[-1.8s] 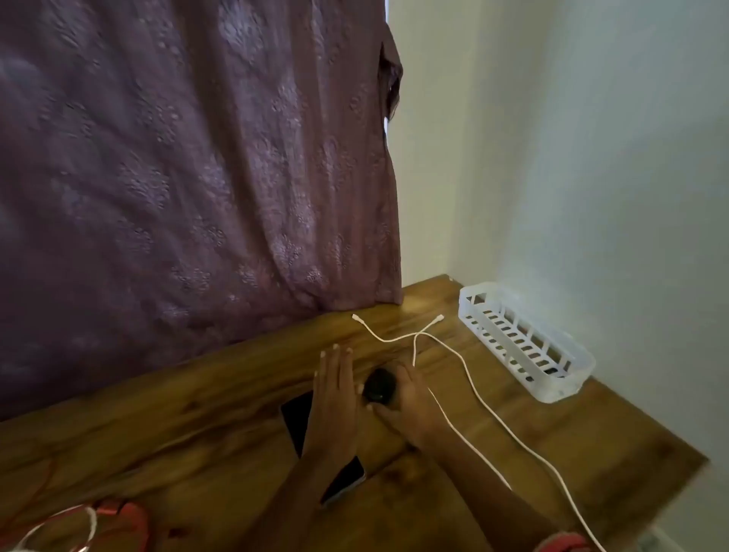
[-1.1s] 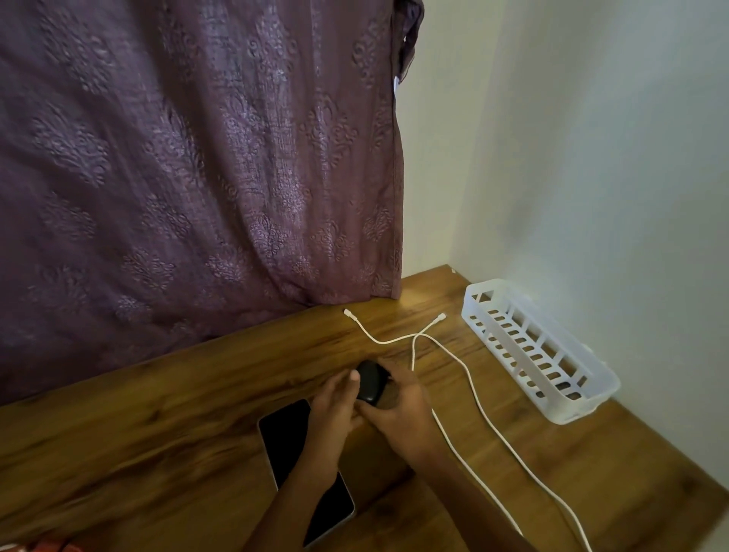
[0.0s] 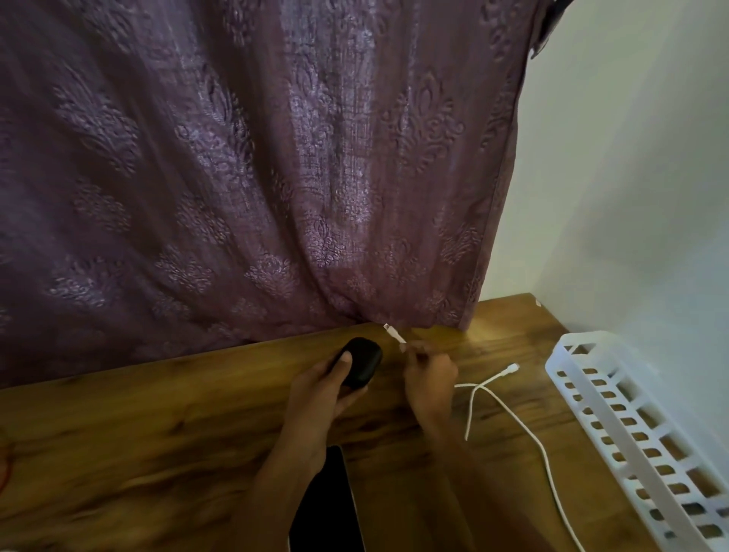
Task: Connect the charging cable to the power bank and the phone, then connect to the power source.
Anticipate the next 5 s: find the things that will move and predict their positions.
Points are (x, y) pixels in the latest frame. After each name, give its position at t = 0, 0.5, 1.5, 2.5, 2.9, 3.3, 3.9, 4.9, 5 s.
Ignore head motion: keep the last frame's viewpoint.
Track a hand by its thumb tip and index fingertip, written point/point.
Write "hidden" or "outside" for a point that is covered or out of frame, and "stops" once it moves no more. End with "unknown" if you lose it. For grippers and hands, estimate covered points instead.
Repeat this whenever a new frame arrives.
black earbud charging case (power bank): (360, 361) (393, 295) (470, 259) (437, 252) (428, 260) (401, 350) (399, 411) (398, 422) (398, 422)
smartphone: (327, 514) (327, 514) (327, 514) (327, 514) (327, 514) (327, 514) (327, 514) outside outside
white charging cable: (518, 420) (437, 312) (590, 393) (570, 415) (550, 407) (492, 518) outside stops
white charging cable: (470, 412) (470, 412) (470, 412) (470, 412) (470, 412) (470, 412) (494, 548) outside outside
left hand: (350, 353)/(356, 349) (368, 276)/(390, 286) (410, 206)/(452, 236) (399, 224)/(416, 216) (392, 237)/(409, 223) (379, 338)/(394, 325) (382, 395)/(384, 385) (288, 504)/(283, 478) (280, 550)/(280, 519)
right hand: (412, 346)/(405, 345) (453, 330)/(469, 318) (569, 353)/(539, 340) (502, 340)/(484, 335) (485, 337)/(468, 327) (472, 390)/(465, 397) (520, 443)/(541, 449) (392, 489)/(388, 495) (366, 511)/(362, 517)

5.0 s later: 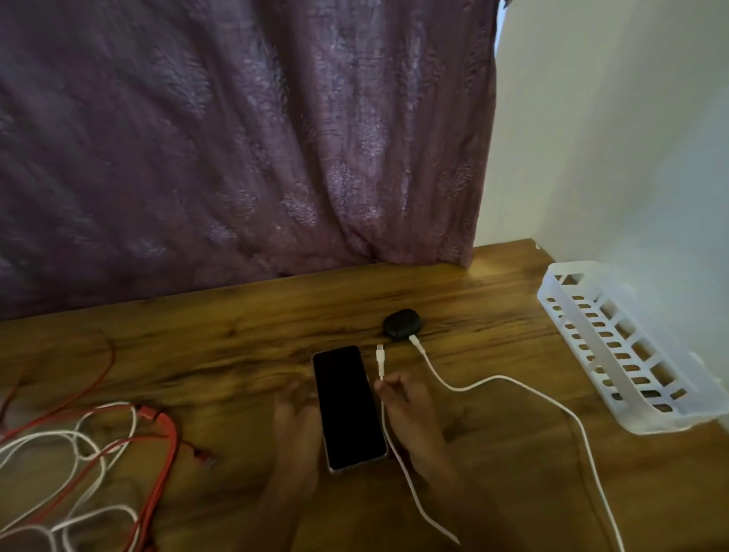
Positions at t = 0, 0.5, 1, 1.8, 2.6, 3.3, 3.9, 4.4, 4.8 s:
smartphone: (349, 407) (354, 402) (495, 215) outside outside outside (419, 230) (365, 358) (352, 366)
white charging cable: (406, 472) (407, 465) (567, 373) outside (630, 107) (596, 129) (448, 395) (399, 488) (392, 497)
left hand: (313, 400)/(312, 384) (326, 357)/(363, 368) (422, 174)/(482, 175) outside outside outside (345, 194)/(409, 215) (340, 359)/(338, 341) (327, 378)/(323, 346)
right hand: (376, 379)/(373, 383) (382, 362)/(377, 367) (579, 161)/(564, 156) outside outside (648, 5)/(631, 26) (464, 271)/(448, 274) (399, 397)/(394, 380) (385, 397)/(383, 379)

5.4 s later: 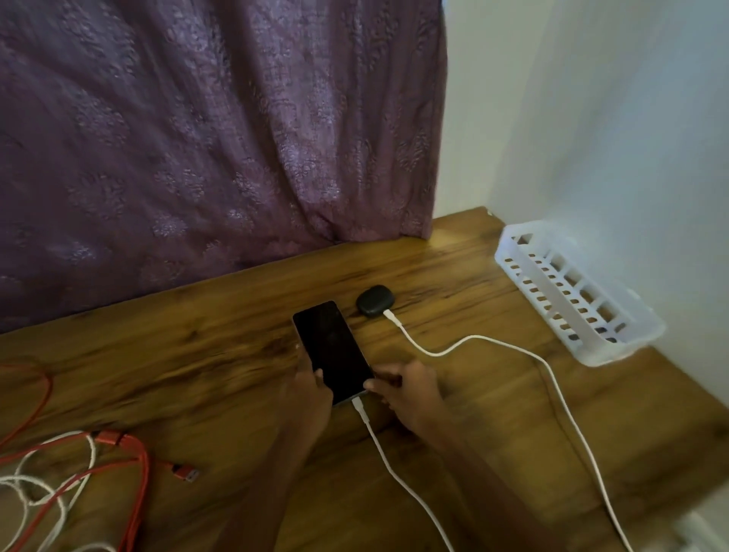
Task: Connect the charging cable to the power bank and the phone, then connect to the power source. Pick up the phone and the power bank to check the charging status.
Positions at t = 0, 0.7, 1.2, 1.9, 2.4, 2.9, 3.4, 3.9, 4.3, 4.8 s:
white charging cable: (396, 477) (396, 477) (396, 477) (396, 477) (396, 477) (396, 477) (396, 477) (396, 477) (396, 477) (382, 458)
left hand: (319, 376)/(299, 337) outside outside outside outside outside (621, 508)/(601, 418) (335, 352)/(325, 326) (312, 347)/(318, 342) (300, 349)/(303, 330)
right hand: (366, 380)/(371, 362) outside outside outside outside outside (655, 514)/outside (369, 363)/(383, 330) (349, 349)/(353, 338) (369, 337)/(353, 318)

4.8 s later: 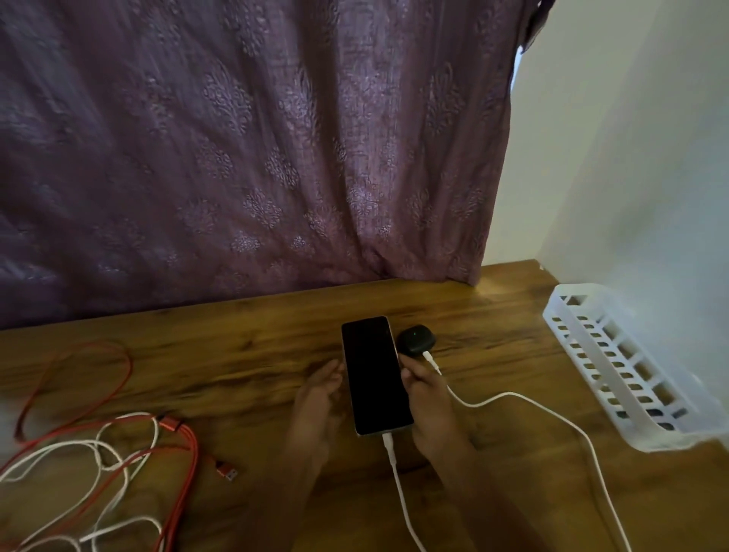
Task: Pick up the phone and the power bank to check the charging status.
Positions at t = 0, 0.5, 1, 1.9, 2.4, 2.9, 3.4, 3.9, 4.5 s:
smartphone: (376, 374) (390, 256) (427, 93) (427, 125) (415, 138) (405, 142) (401, 145) (405, 149) (407, 149)
white charging cable: (402, 499) (392, 419) (394, 343) (396, 361) (390, 366) (386, 369) stops
left hand: (339, 376)/(343, 358) (346, 247)/(366, 215) (351, 82)/outside (349, 123)/(377, 31) (339, 135)/(366, 48) (332, 140)/(357, 61) (329, 142)/(350, 72) (332, 147)/(351, 71) (332, 147)/(354, 70)
right hand: (404, 375)/(390, 354) (438, 251)/(421, 225) (496, 114)/(481, 51) (496, 143)/(485, 84) (483, 154)/(478, 97) (472, 153)/(469, 101) (465, 155)/(462, 97) (471, 158)/(469, 103) (474, 159)/(471, 105)

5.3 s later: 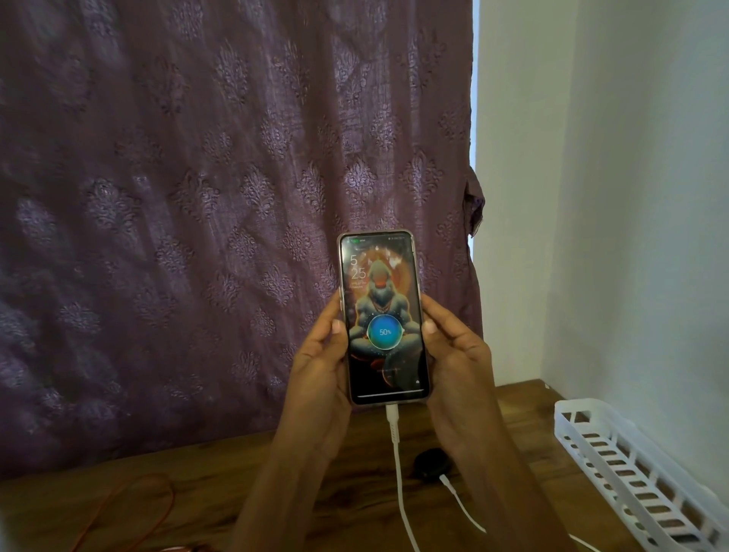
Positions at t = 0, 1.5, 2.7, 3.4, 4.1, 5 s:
black earbud charging case (power bank): (432, 464) (432, 464) (432, 464) (432, 464) (435, 464) (428, 336)
smartphone: (384, 318) (364, 368) (367, 523) stops
white charging cable: (470, 518) (470, 518) (470, 518) (470, 518) (470, 518) (465, 461)
white charging cable: (400, 487) (374, 502) outside outside outside hidden
left hand: (347, 319)/(354, 288) (334, 372)/(341, 348) (339, 530)/(336, 508) (340, 526)/(341, 515) (436, 477)/(424, 450) (422, 363)/(417, 313)
right hand: (423, 317)/(415, 295) (399, 367)/(390, 349) (394, 518)/(392, 506) (398, 515)/(390, 506) (448, 477)/(429, 445) (444, 362)/(441, 312)

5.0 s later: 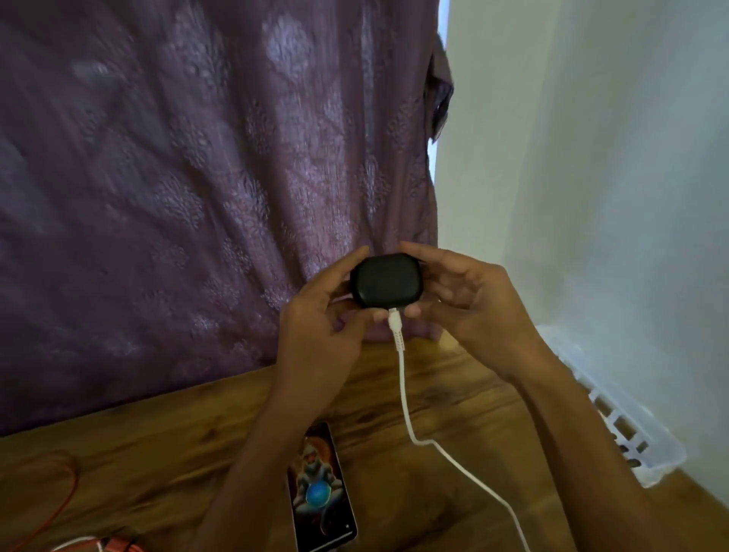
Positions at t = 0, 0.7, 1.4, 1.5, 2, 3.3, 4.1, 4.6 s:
black earbud charging case (power bank): (386, 280) (442, 276) (436, 282) (428, 280) (418, 277) (418, 279) stops
white charging cable: (435, 445) (457, 477) (456, 478) (453, 478) (450, 475) (445, 471) stops
left hand: (377, 314)/(370, 249) (414, 327)/(408, 217) (413, 331)/(404, 217) (409, 329)/(399, 216) (403, 328)/(391, 217) (402, 324)/(392, 223) (402, 327)/(395, 228) (404, 330)/(395, 231)
right hand: (406, 313)/(403, 246) (458, 321)/(479, 213) (453, 324)/(473, 219) (447, 322)/(466, 220) (439, 323)/(454, 218) (439, 321)/(451, 220) (434, 321)/(447, 223) (436, 324)/(448, 227)

